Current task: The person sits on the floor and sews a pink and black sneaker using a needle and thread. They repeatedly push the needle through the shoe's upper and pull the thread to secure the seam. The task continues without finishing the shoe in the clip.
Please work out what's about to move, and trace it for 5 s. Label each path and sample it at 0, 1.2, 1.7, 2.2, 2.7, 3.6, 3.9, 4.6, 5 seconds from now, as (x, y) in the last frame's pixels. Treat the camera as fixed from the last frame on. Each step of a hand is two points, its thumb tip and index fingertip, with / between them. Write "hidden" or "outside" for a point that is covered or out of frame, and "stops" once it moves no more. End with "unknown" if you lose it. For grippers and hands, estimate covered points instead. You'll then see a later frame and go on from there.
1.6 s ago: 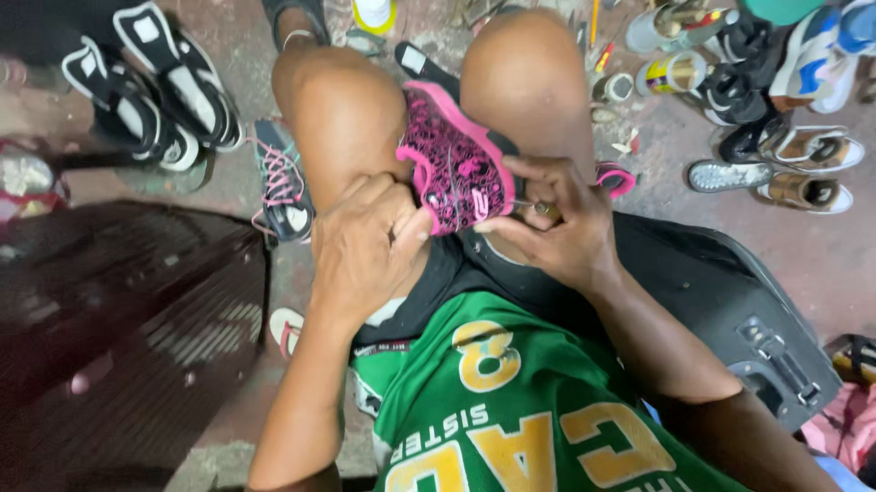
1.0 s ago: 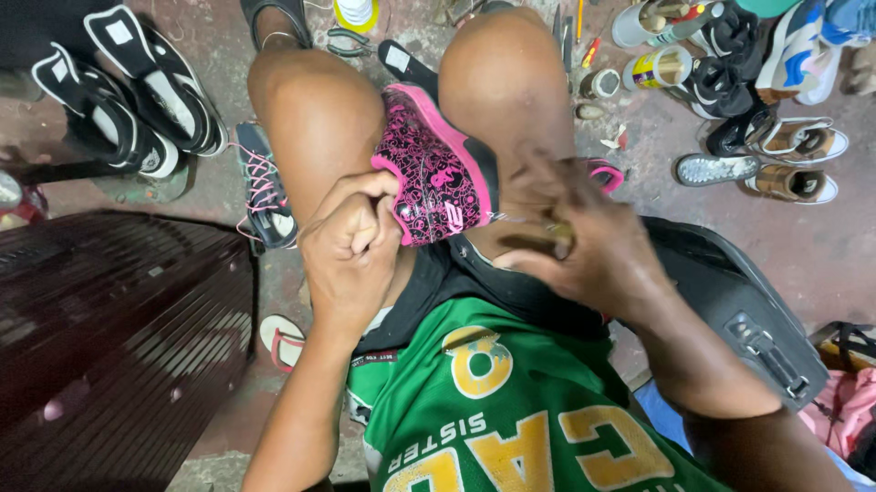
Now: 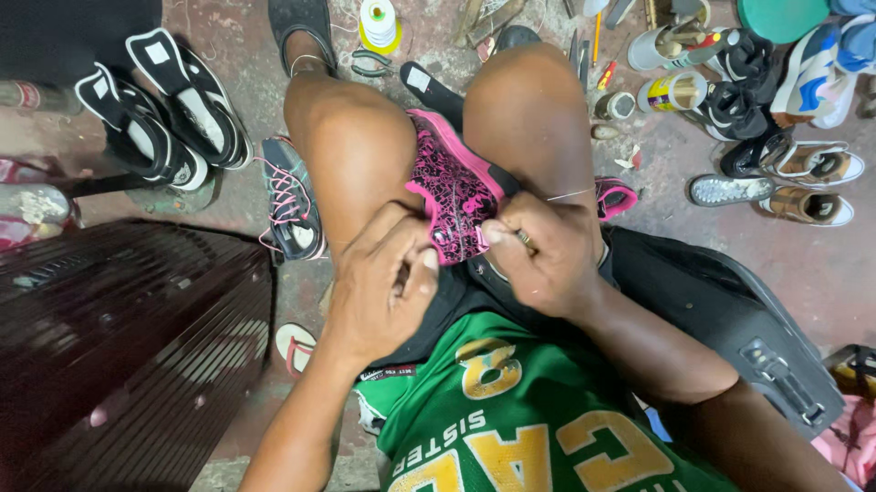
pink and black patterned sneaker: (456, 184) (458, 177) (450, 164) (436, 161) (446, 181) (455, 176) (459, 178) (452, 182) (464, 179)
brass-handled stitching awl needle: (524, 239) (548, 232) (521, 218) (501, 218) (563, 221) (536, 227) (538, 227) stops
white sewing thread: (568, 194) (570, 199) (367, 229) (349, 232) (419, 244) (339, 238) (599, 183) (347, 237) (355, 237)
left hand: (441, 261)/(421, 252) (485, 239)/(460, 219) (489, 241)/(442, 194) (483, 235)/(441, 184) (403, 273)/(379, 250) (436, 236)/(419, 247) (463, 234)/(434, 250) (438, 244)/(430, 248) (448, 241)/(439, 241)
right hand: (490, 231)/(506, 245) (560, 242)/(537, 219) (552, 225)/(524, 209) (506, 212)/(518, 210) (526, 225)/(537, 217) (547, 245)/(549, 227) (541, 239)/(552, 222) (553, 252)/(544, 235) (518, 244)/(561, 213)

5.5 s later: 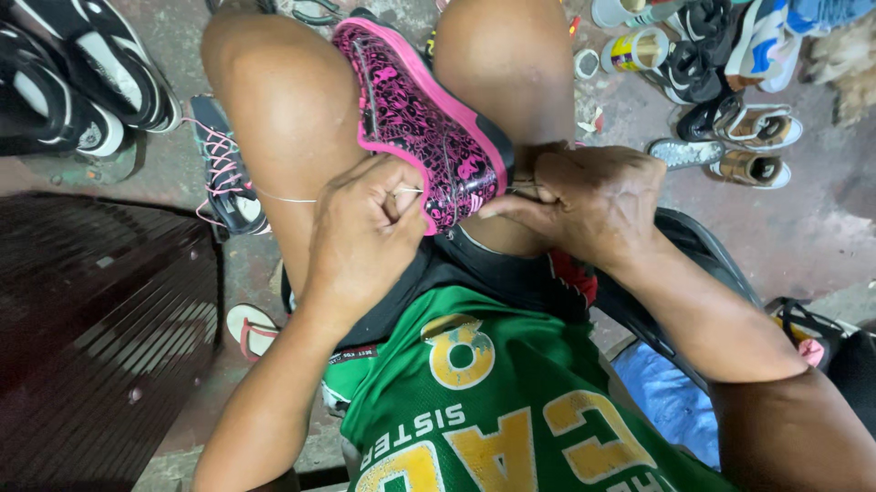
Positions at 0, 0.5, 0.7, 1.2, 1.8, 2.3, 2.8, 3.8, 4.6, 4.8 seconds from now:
pink and black patterned sneaker: (424, 130) (416, 128) (418, 136) (426, 117) (442, 113) (428, 123) (412, 118) (417, 134) (419, 133) (398, 122)
brass-handled stitching awl needle: (527, 189) (506, 195) (512, 196) (554, 206) (523, 226) hidden hidden (518, 218) (513, 223) (544, 206)
white sewing thread: (285, 198) (286, 202) (283, 202) (344, 197) (499, 214) (504, 231) (497, 226) (341, 209) (552, 171) (533, 169)
left hand: (413, 205)/(401, 199) (397, 206)/(380, 203) (392, 208)/(394, 192) (509, 225)/(516, 196) (471, 217)/(473, 183) (524, 257)/(496, 145) (539, 269)/(489, 129) (281, 224)/(265, 228) (375, 224)/(352, 226) (374, 219)/(332, 247)
right hand: (485, 213)/(558, 196) (491, 206)/(537, 193) (502, 215)/(556, 191) (532, 213)/(566, 205) (502, 240)/(522, 220) (533, 204)/(539, 185) (747, 102)/(762, 49) (481, 250)/(510, 151) (472, 217)/(496, 228) (427, 204)/(461, 216)

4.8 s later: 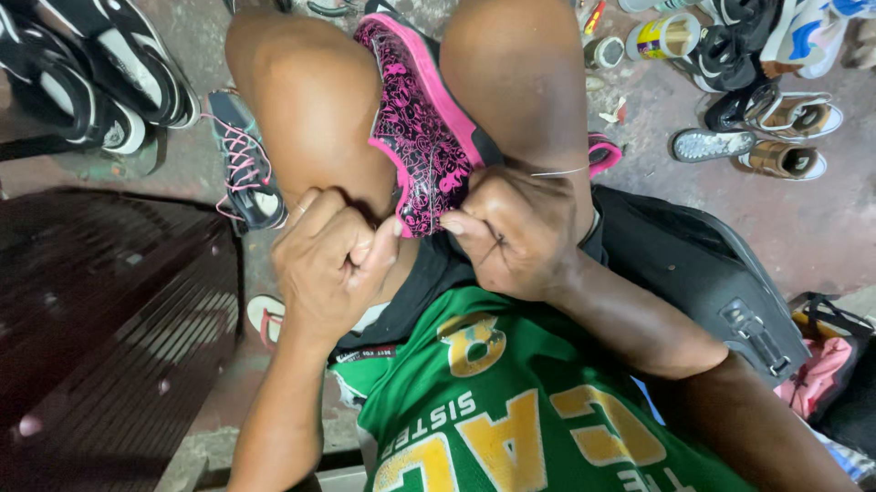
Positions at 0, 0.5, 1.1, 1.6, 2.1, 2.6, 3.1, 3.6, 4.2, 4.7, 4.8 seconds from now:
pink and black patterned sneaker: (418, 126) (426, 139) (430, 136) (430, 132) (419, 112) (436, 142) (427, 138) (434, 136) (439, 163) (446, 154) (445, 155)
brass-handled stitching awl needle: (566, 212) (646, 171) (534, 220) (511, 207) (538, 200) (564, 194) (533, 192) (518, 206) (517, 216) (526, 210) (522, 208)
white sewing thread: (554, 172) (530, 195) (559, 183) (556, 181) (317, 193) (352, 226) (383, 254) (305, 222) (309, 225) (395, 246) (408, 247)
left hand: (393, 221)/(352, 250) (456, 218)/(405, 196) (457, 219)/(426, 206) (481, 230)/(434, 175) (466, 213)/(422, 153) (310, 233)/(282, 230) (320, 256)/(340, 261) (426, 211)/(418, 220) (417, 234)/(402, 244) (403, 248)/(391, 231) (392, 260)/(377, 248)
right hand: (446, 209)/(480, 221) (637, 157)/(608, 166) (541, 223)/(520, 201) (553, 230)/(524, 201) (501, 203)/(508, 197) (524, 200)/(535, 188) (533, 195)/(533, 191) (525, 210)/(541, 204) (540, 220)/(537, 215) (554, 220)/(543, 203) (553, 219)/(542, 200)

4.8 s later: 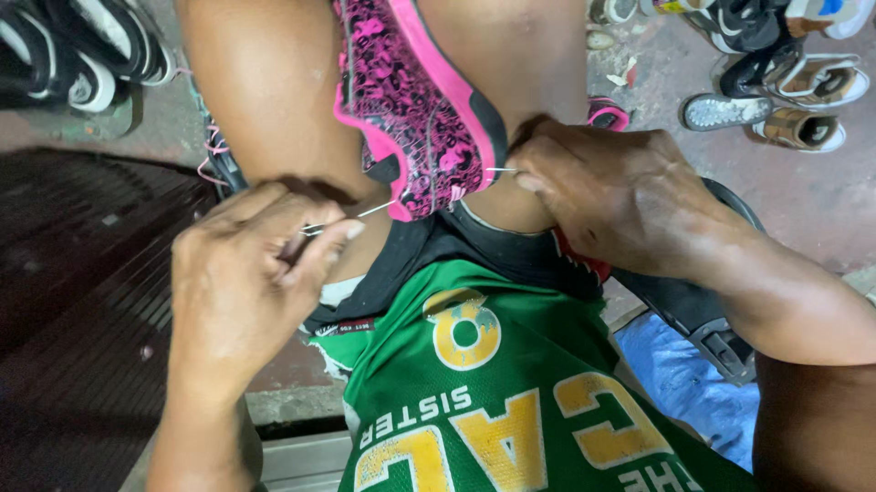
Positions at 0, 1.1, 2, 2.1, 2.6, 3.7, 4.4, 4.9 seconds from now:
pink and black patterned sneaker: (418, 107) (412, 112) (417, 127) (419, 114) (410, 103) (411, 96) (407, 83) (417, 105)
brass-handled stitching awl needle: (504, 169) (512, 182) (501, 176) (522, 168) (606, 164) (536, 163) (533, 212) (529, 192)
white sewing thread: (372, 210) (266, 181) (269, 183) (272, 181) (509, 176) (498, 218) (503, 218) (350, 205)
left hand: (355, 224)/(337, 210) (387, 182)/(404, 150) (394, 194)/(378, 201) (406, 183)/(388, 197) (438, 209)/(423, 194) (525, 255)/(465, 120) (531, 251)/(467, 114) (300, 225)/(267, 275)
right hand: (537, 182)/(525, 160) (483, 184)/(517, 168) (494, 195)/(528, 178) (503, 183)/(567, 168) (554, 178)/(636, 168) (534, 153)/(540, 141) (573, 201)/(567, 176) (464, 218)/(501, 147)

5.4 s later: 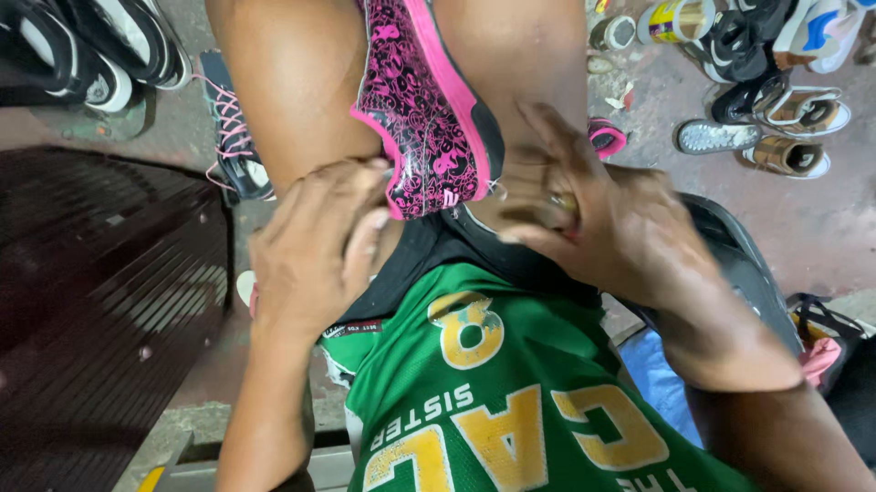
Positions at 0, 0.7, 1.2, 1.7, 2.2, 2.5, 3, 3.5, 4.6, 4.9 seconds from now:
pink and black patterned sneaker: (424, 112) (423, 107) (412, 75) (410, 83) (409, 87) (409, 94) (408, 94) (412, 99) (429, 93) (417, 83)
brass-handled stitching awl needle: (556, 201) (561, 208) (545, 201) (530, 195) (518, 190) (497, 180) (494, 169) (496, 173) (562, 171) (548, 168)
white sewing thread: (495, 189) (373, 192) (547, 123) (302, 163) (541, 129) (534, 128) (532, 128) (543, 127) (366, 199) (335, 193)
left hand: (373, 221)/(366, 189) (378, 203)/(372, 183) (384, 179)/(357, 197) (443, 192)/(395, 188) (444, 186)/(413, 172) (457, 195)/(418, 155) (463, 198)/(406, 111) (468, 198)/(410, 116) (349, 225)/(301, 179) (441, 264)/(387, 184)
right hand: (519, 243)/(543, 118) (514, 213)/(538, 227) (426, 177)/(467, 186) (610, 147)/(592, 141) (531, 194)/(507, 168) (538, 205)/(502, 164) (551, 221)/(507, 159) (555, 215)/(508, 165) (522, 179)/(535, 171) (525, 173)/(521, 162)

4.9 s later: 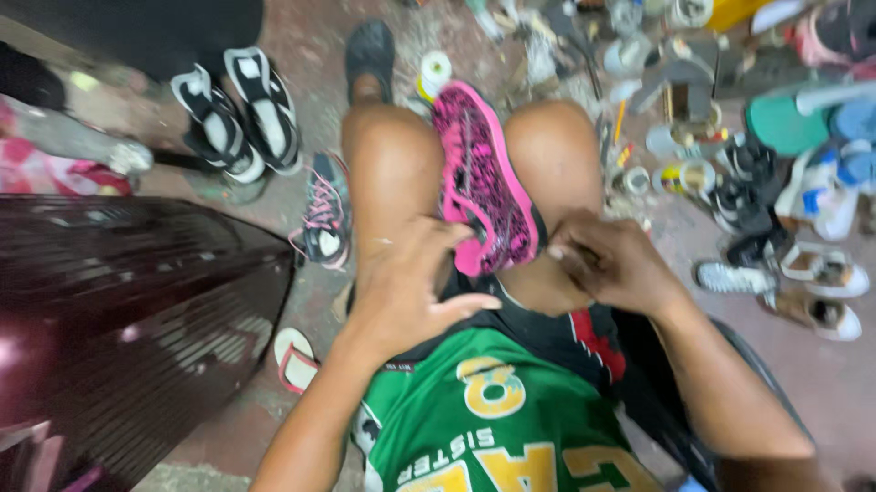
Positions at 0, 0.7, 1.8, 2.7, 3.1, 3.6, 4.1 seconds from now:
pink and black patterned sneaker: (486, 180) (473, 154) (488, 168) stops
brass-handled stitching awl needle: (580, 253) hidden (593, 232) (591, 234) stops
white sewing thread: (422, 237) (375, 231) (451, 237) (427, 236) (436, 233) stops
left hand: (490, 304)/(461, 235) (502, 253)/(470, 203) (401, 256)/(404, 224) (346, 203)/(351, 156) (333, 158)/(333, 159) (396, 188)/(400, 157) (404, 182)/(406, 148)
right hand: (561, 255)/(559, 246) (516, 235)/(528, 233) (562, 232)/(575, 228) (557, 237)/(567, 231) stops

